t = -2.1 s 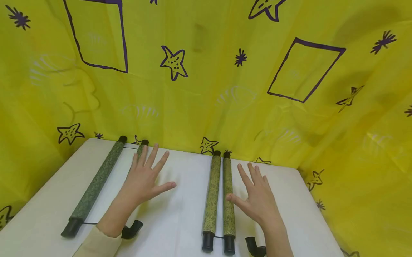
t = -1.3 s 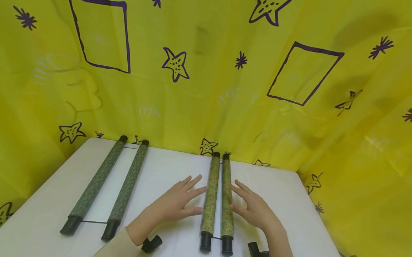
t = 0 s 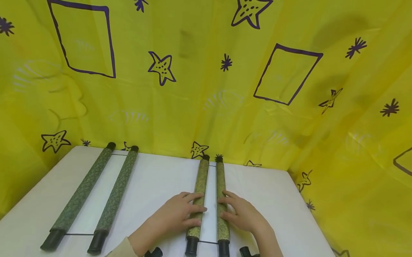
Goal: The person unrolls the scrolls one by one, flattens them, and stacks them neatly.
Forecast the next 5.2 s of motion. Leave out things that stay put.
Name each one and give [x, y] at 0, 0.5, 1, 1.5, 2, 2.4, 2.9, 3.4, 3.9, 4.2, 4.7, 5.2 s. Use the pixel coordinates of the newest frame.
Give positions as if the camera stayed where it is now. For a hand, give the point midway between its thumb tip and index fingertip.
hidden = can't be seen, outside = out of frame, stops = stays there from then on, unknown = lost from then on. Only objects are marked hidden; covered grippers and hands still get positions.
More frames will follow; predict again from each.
left hand: [208, 217] [203, 215] [202, 213] [198, 211] [197, 207] [193, 205] [193, 202] [188, 200] [187, 199] [186, 196] [185, 197] [185, 200]
right hand: [222, 208] [224, 208] [225, 208] [227, 207] [229, 208] [230, 206] [231, 207] [232, 207] [233, 208] [234, 208] [235, 210] [236, 211]

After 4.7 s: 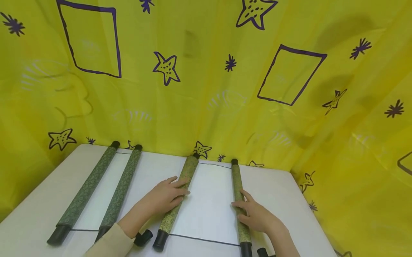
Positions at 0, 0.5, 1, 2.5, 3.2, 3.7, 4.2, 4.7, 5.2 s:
left hand: [189, 196] [188, 198] [188, 200] [176, 199] [173, 200] [171, 199] [168, 198] [164, 196] [160, 197]
right hand: [238, 210] [239, 211] [241, 209] [247, 210] [250, 213] [252, 212] [252, 212] [256, 211] [255, 214]

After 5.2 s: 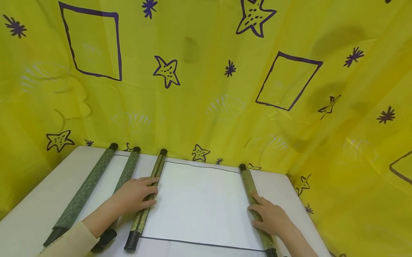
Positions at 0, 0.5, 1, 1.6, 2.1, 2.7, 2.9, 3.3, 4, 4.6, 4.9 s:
left hand: [159, 199] [154, 197] [151, 198] [150, 202] [152, 201] [152, 202] [150, 201] [122, 183] [88, 184] [102, 188] [107, 190]
right hand: [253, 217] [256, 215] [257, 215] [263, 217] [267, 216] [271, 216] [264, 212] [233, 204] [138, 196] [111, 199] [112, 194]

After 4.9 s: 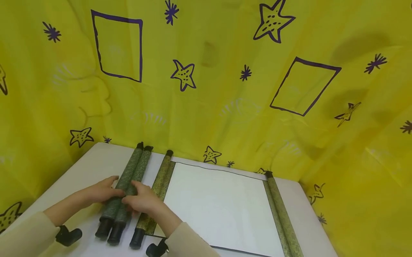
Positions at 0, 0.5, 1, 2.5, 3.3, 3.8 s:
dark green patterned scroll: [126, 191] [142, 187] [180, 194] [205, 191] stops
left hand: [124, 186] [141, 185] [184, 183] [205, 183] [205, 180] [204, 180]
right hand: [128, 189] [146, 188] [184, 190] [212, 189] [214, 187] [215, 187]

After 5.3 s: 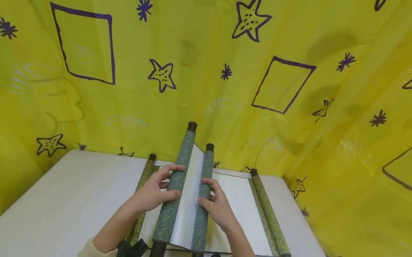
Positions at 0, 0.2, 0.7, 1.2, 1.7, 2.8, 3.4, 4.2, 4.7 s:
left hand: [185, 180] [184, 181] [184, 179] [182, 178] [181, 178] [177, 175] [175, 174] [172, 172] [170, 172]

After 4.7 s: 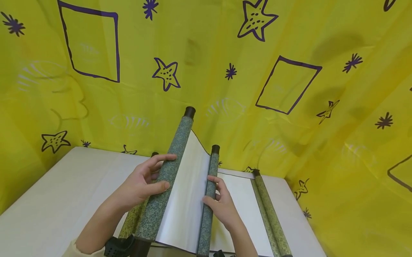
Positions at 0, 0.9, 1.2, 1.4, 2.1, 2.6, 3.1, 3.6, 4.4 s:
right hand: [208, 187] [209, 187] [210, 187] [210, 186] [211, 186] [213, 186] [216, 186] [227, 187] [230, 186]

